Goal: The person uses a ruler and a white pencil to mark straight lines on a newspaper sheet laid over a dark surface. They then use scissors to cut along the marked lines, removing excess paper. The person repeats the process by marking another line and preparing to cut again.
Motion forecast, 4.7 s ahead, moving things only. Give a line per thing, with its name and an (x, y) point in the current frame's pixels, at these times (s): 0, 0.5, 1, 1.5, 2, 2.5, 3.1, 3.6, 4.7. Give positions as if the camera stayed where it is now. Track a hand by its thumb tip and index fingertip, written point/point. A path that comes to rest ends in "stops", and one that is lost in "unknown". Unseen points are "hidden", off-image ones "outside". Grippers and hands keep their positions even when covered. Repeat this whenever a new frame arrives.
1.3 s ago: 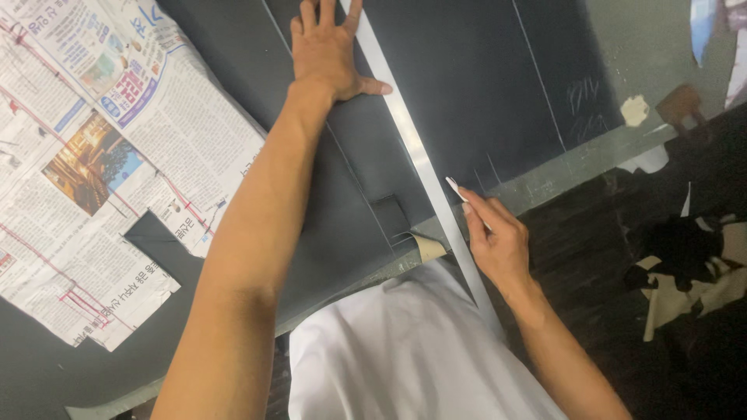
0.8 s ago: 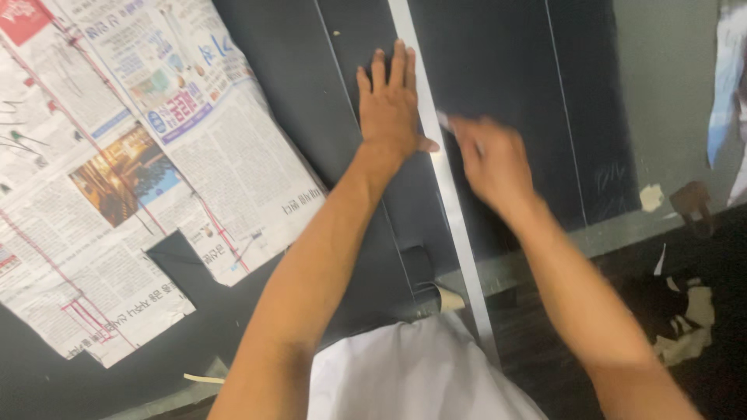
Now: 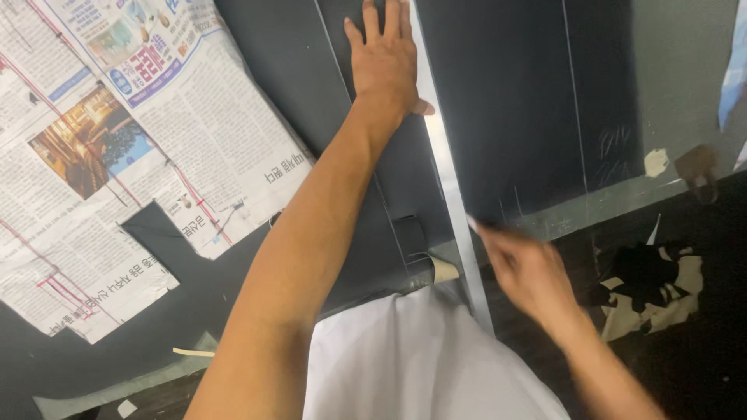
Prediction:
long metal ruler: (444, 157) (444, 182) (448, 171) (449, 170) (446, 173) (446, 176) (444, 176) (448, 184) (422, 191)
white pencil: (475, 226) (484, 236) (480, 214) (472, 173) (474, 184) (476, 204) (474, 211) (486, 286) (465, 300)
left hand: (425, 119)/(396, 5) (424, 109)/(396, 67) (429, 102)/(402, 78) (427, 103)/(404, 78) (426, 103)/(401, 75) (426, 105)/(398, 77) (426, 107)/(401, 74) (427, 113)/(394, 55) (404, 141)/(385, 39)
right hand: (490, 241)/(479, 219) (468, 282)/(485, 224) (466, 213)/(459, 199) (456, 178)/(448, 167) (452, 185)/(448, 173) (457, 201)/(449, 189) (461, 209)/(454, 194) (461, 285)/(478, 266) (442, 299)/(454, 282)

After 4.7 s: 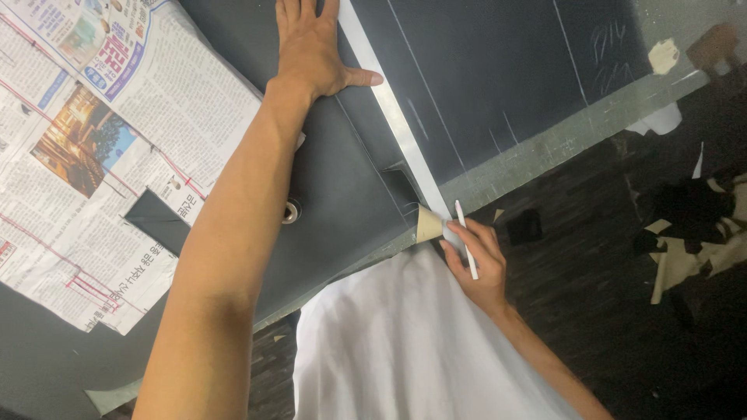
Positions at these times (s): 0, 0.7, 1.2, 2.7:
white pencil: (467, 240) (464, 238) (479, 217) (455, 172)
right hand: (444, 244)/(452, 223) (443, 246)/(447, 223) (467, 216)/(461, 198) (447, 175)/(443, 154)

